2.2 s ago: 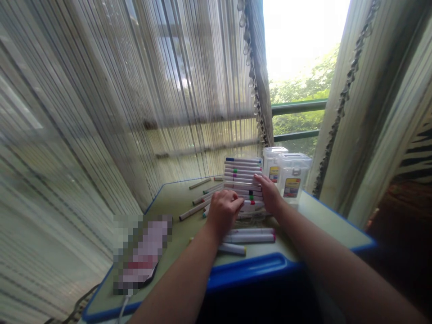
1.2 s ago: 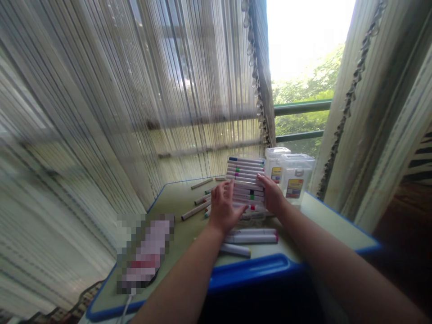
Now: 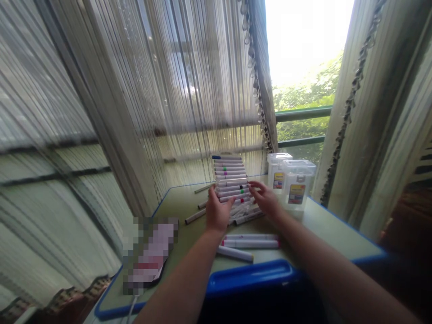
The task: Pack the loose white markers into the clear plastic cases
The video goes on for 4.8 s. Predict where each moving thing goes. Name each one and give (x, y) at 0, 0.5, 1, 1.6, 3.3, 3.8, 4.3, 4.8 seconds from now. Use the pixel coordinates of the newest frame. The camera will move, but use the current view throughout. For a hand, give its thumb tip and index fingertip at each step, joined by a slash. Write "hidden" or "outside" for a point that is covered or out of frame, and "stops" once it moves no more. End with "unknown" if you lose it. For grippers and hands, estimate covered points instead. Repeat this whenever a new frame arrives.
clear plastic case holding white markers: (231, 179) (233, 176) (235, 176) (239, 177) (250, 192) (248, 197) (243, 192) (235, 193)
white marker with red band: (237, 202) (239, 199) hidden hidden hidden (245, 213) (243, 217) (238, 215)
left hand: (233, 197)/(218, 184) (235, 198)/(220, 184) (235, 198)/(221, 184) (235, 199)/(224, 184) (240, 203)/(229, 189) (232, 193)/(229, 201) (230, 192)/(225, 210) (223, 190)/(225, 194)

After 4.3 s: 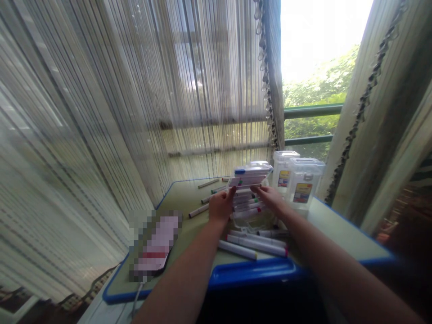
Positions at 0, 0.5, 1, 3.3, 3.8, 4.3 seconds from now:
clear plastic case holding white markers: (248, 188) (239, 189) (241, 192) (242, 198) (237, 197) (236, 197)
left hand: (235, 188)/(229, 206) (227, 185)/(229, 190) (233, 188)/(230, 186) (232, 189)/(230, 191) unknown
right hand: (251, 187)/(255, 197) (251, 187)/(259, 196) (254, 186)/(255, 187) (254, 199)/(246, 201) (258, 194)/(247, 194) (262, 189)/(253, 188)

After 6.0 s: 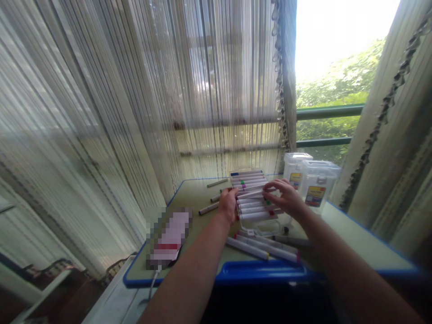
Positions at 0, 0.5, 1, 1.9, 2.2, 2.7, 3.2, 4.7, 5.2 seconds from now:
left hand: (240, 187)/(239, 188) (240, 187)/(239, 189) (241, 187)/(238, 186) (241, 187)/(240, 189) (243, 189)/(239, 188) (245, 191)/(242, 189) (247, 193)/(243, 189) (244, 189)/(244, 187) (247, 190)/(249, 189)
right hand: (264, 193)/(264, 193) (270, 188)/(267, 186) (266, 191)/(264, 183) (266, 192)/(264, 189) (264, 194)/(263, 189) (267, 184)/(268, 190) (265, 187)/(267, 189) (266, 189)/(264, 182) (267, 186)/(265, 180)

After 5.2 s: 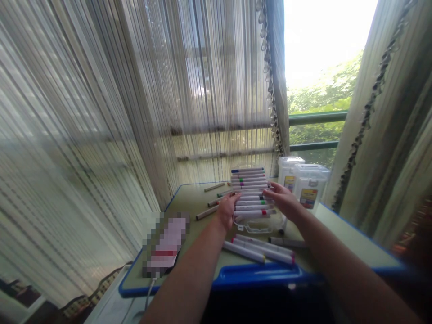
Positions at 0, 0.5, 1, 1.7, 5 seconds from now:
white marker with pink ends: (263, 251) (263, 251) (263, 251) (263, 251) (257, 222)
right hand: (262, 190)/(261, 184) (263, 189)/(261, 187) (264, 188)/(261, 187) (280, 227)/(278, 208) (267, 225)/(265, 224)

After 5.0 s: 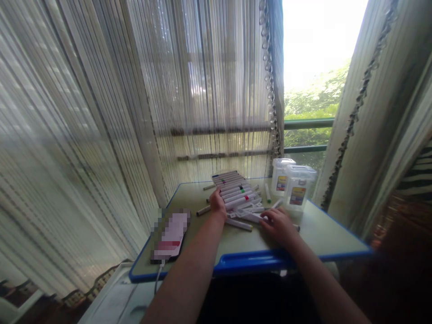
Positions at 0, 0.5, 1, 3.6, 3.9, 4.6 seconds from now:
clear plastic case holding white markers: hidden (230, 189) hidden (241, 195) (243, 194) (231, 189)
white marker with red band: hidden (237, 198) hidden (244, 209) (246, 209) (235, 197)
white marker with pink ends: (252, 217) (262, 212) (269, 191) (246, 213) (246, 214) (258, 205)
right hand: (261, 220)/(260, 219) (267, 213)/(266, 213) (281, 205)/(278, 206) (269, 220)/(263, 219) (272, 219)/(263, 217) (278, 211)/(271, 206)

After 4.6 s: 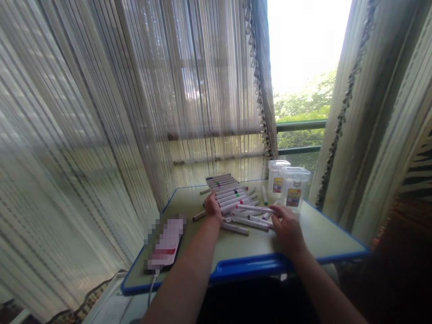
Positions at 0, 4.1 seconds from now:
clear plastic case holding white markers: (227, 193) (203, 190)
white marker with red band: (232, 201) (209, 193)
left hand: (214, 191)/(219, 191) (185, 197)/(190, 191)
right hand: (275, 213)/(268, 208) (213, 174)/(214, 173)

